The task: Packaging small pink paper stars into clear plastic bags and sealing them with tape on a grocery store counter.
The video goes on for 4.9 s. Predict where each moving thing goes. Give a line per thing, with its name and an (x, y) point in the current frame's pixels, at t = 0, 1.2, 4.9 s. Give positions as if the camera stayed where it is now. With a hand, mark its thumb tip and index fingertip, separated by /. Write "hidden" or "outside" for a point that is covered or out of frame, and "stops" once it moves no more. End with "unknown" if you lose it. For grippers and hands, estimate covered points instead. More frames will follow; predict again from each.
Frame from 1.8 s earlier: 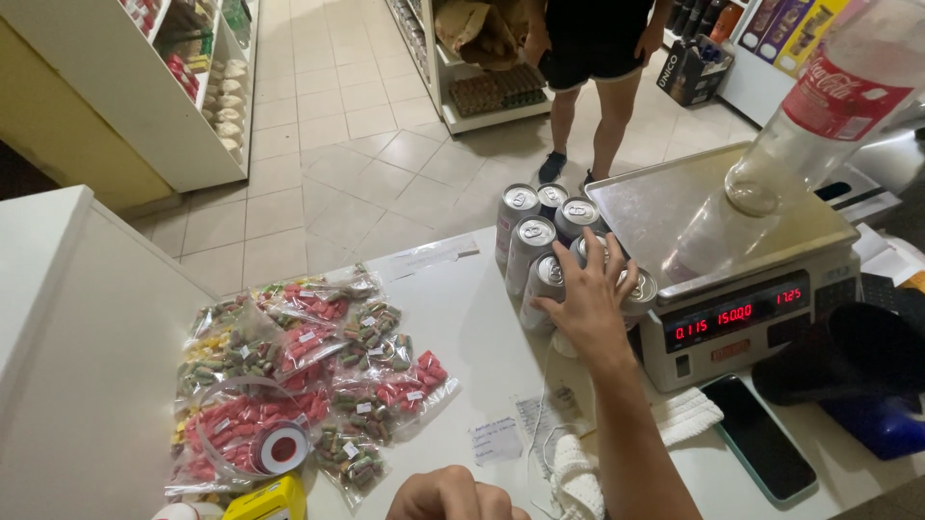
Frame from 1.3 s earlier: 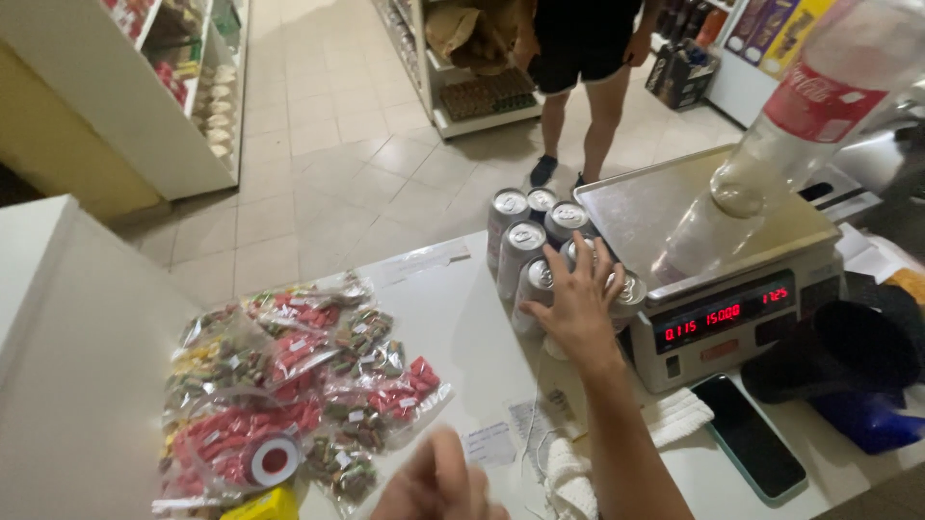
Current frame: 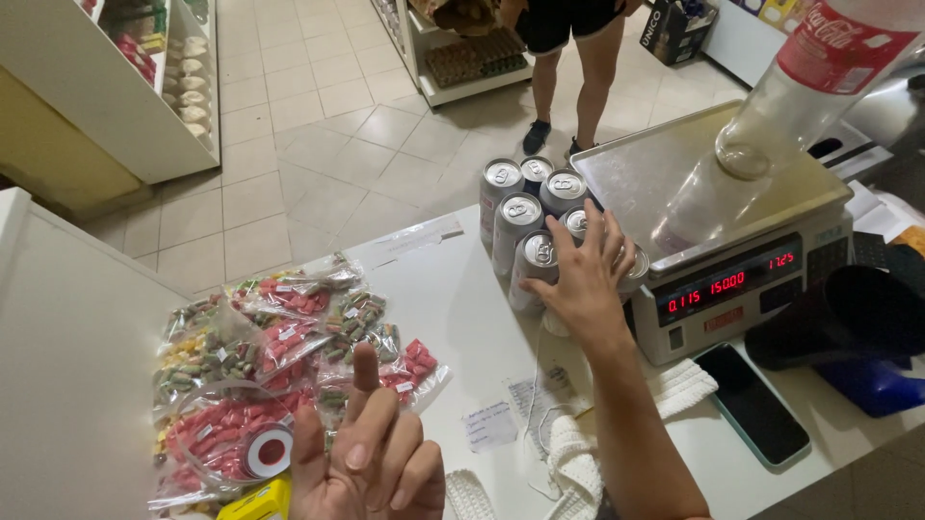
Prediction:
left hand: (305, 408)/(372, 351) (247, 473)/(316, 427) outside
right hand: (522, 287)/(549, 220) (528, 286)/(550, 232) (680, 510)/(681, 478)

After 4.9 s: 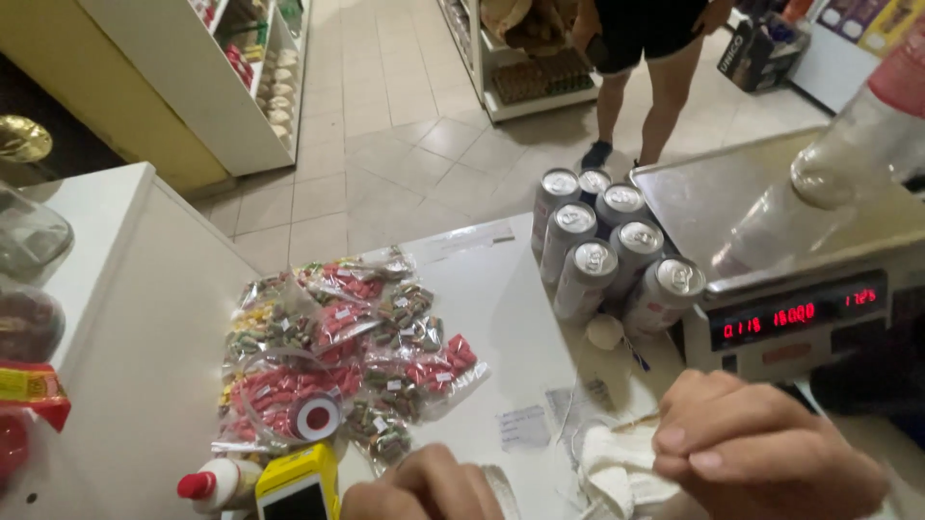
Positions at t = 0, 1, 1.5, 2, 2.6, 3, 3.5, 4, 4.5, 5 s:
small clear bag of pink pieces: (447, 365) (447, 365) (447, 365) (447, 365) (447, 365) (447, 365) (447, 365) (450, 344) (497, 335) (501, 340)
white crocheted fabric piece: (622, 465) (622, 465) (622, 465) (648, 499) (608, 474) (587, 453) (601, 434) stops
left hand: outside (515, 403)/(499, 322) (542, 362)/(540, 335) outside/(554, 512) (588, 499)/(610, 467) (595, 503)/(585, 442) (428, 404)/(389, 360) (448, 359)/(448, 349) (478, 341)/(487, 325) (482, 339)/(482, 321)
right hand: (696, 488)/(700, 457) (535, 343)/(532, 294) (560, 403)/(555, 356) (687, 462)/(678, 454) (610, 445)/(591, 411) (593, 426)/(582, 387) (629, 395)/(683, 383) (518, 325)/(543, 288) (505, 336)/(501, 338) (524, 338)/(515, 319)

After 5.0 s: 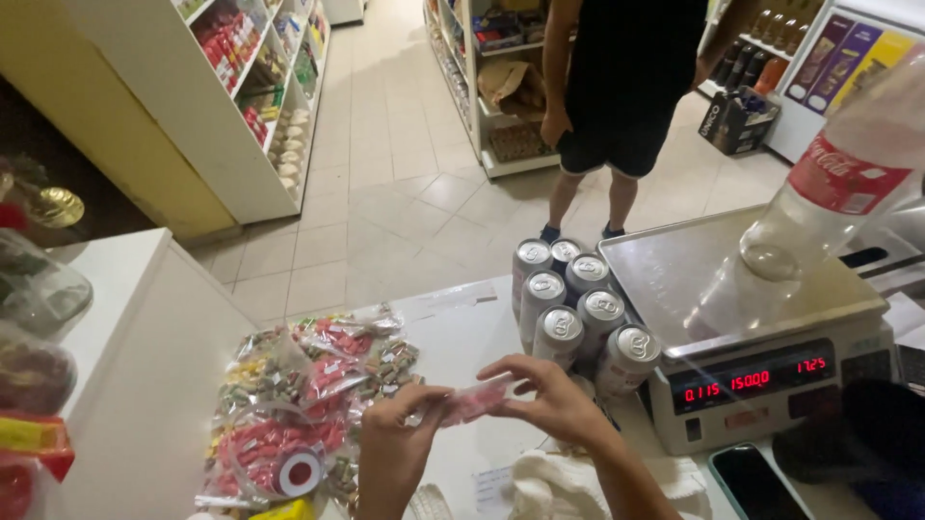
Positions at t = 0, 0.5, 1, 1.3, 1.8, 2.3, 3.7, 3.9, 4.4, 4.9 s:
small clear bag of pink pieces: (474, 400) (476, 403) (501, 387) (484, 382) (452, 392) (479, 382) (498, 371) (498, 372) (499, 377) (504, 378)
left hand: (448, 403)/(449, 385) (445, 403)/(444, 386) (468, 408)/(448, 354) (448, 390)/(446, 376) (404, 389)/(396, 378) (408, 373)/(428, 367) (477, 396)/(463, 357) (475, 392)/(463, 354) (456, 370)/(452, 353) (443, 360)/(453, 346)
right hand: (485, 402)/(479, 384) (496, 377)/(486, 378) (511, 373)/(502, 371) (513, 369)/(505, 363) (484, 389)/(479, 383) (513, 364)/(503, 355) (506, 367)/(515, 320) (516, 353)/(520, 317) (517, 353)/(521, 328) (521, 352)/(527, 326)

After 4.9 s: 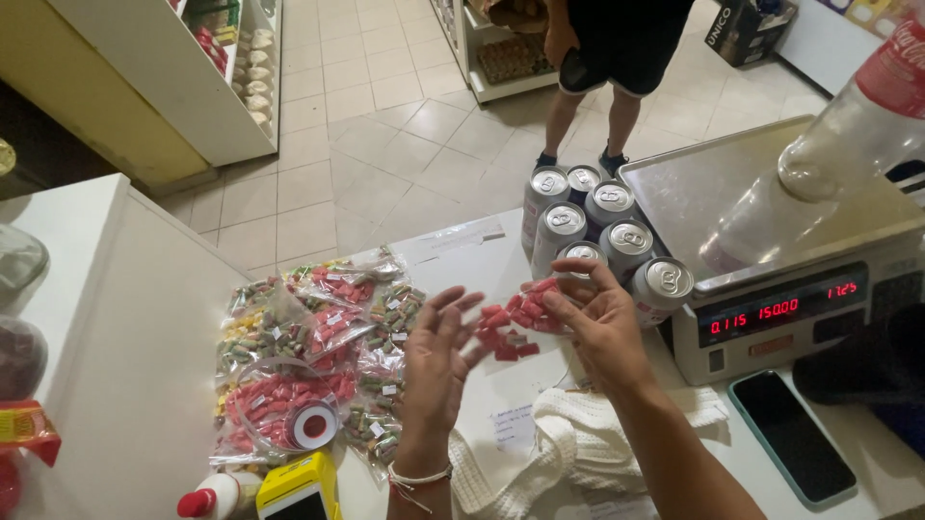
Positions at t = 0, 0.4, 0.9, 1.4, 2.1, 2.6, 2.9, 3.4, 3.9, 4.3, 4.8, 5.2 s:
small clear bag of pink pieces: (517, 321) (517, 311) (513, 312) (509, 311) (495, 319) (499, 325) (521, 303) (534, 308) (534, 320) (528, 330) (464, 343) (471, 333)
left hand: (460, 310)/(468, 293) (508, 334)/(475, 287) (506, 332)/(475, 293) (505, 334)/(475, 293) (490, 332)/(456, 293) (463, 325)/(454, 289) (443, 318)/(467, 289) (466, 324)/(469, 285) (411, 328)/(398, 287) (499, 349)/(461, 284) (463, 352)/(471, 320) (471, 348)/(473, 315)
right hand: (546, 296)/(551, 267) (548, 289)/(555, 262) (543, 292)/(551, 264) (521, 314)/(533, 269) (516, 298)/(520, 275) (526, 314)/(516, 271) (552, 281)/(539, 261) (566, 284)/(549, 263) (555, 298)/(537, 278) (550, 294)/(537, 275) (797, 352)/(713, 339) (545, 347)/(532, 325)

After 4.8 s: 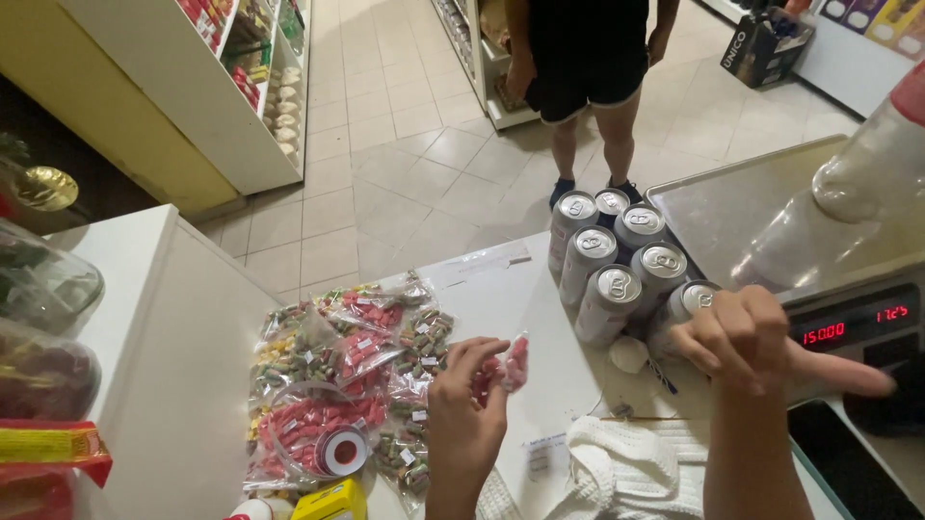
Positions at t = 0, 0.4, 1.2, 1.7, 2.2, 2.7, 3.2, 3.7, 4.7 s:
small clear bag of pink pieces: (503, 368) (512, 359) (541, 367) (530, 380) (529, 380) (535, 365) (530, 364) (517, 350) (474, 418)
left hand: (502, 378)/(509, 345) (512, 374)/(513, 340) (542, 399)/(509, 333) (512, 394)/(480, 341) (506, 395)/(474, 341) (512, 377)/(482, 325) (511, 373)/(489, 328) (401, 330)/(406, 305) (466, 438)/(435, 392)
right hand: (870, 383)/(770, 368) (589, 373)/(573, 351) (568, 335)/(561, 306) (555, 374)/(543, 348) (563, 362)/(558, 336) (567, 350)/(563, 329) (559, 339)/(553, 323) (527, 332)/(522, 325) (499, 407)/(502, 371)

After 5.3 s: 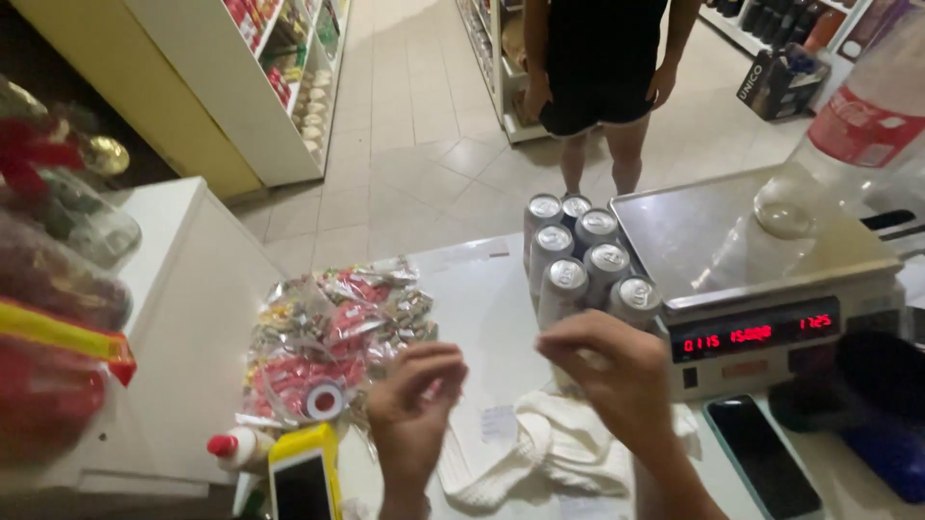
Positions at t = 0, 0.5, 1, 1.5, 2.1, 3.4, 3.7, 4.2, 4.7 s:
small clear bag of pink pieces: (445, 387) (445, 387) (445, 387) (445, 387) (431, 376) (452, 317) (481, 315) stops
left hand: (463, 373)/(460, 359) (464, 345)/(460, 335) (436, 337)/(434, 324) (413, 341)/(415, 327) (425, 372)/(406, 350) (436, 324)/(438, 324) (350, 316)/(368, 367) (387, 325)/(405, 362) (352, 327)/(373, 354)
right hand: (534, 353)/(539, 343) (532, 316)/(536, 303) (492, 328)/(494, 320) (455, 372)/(450, 365) (465, 363)/(459, 333) (469, 312)/(453, 314) (483, 314)/(477, 306) (483, 316)/(472, 310) (482, 324)/(480, 307)

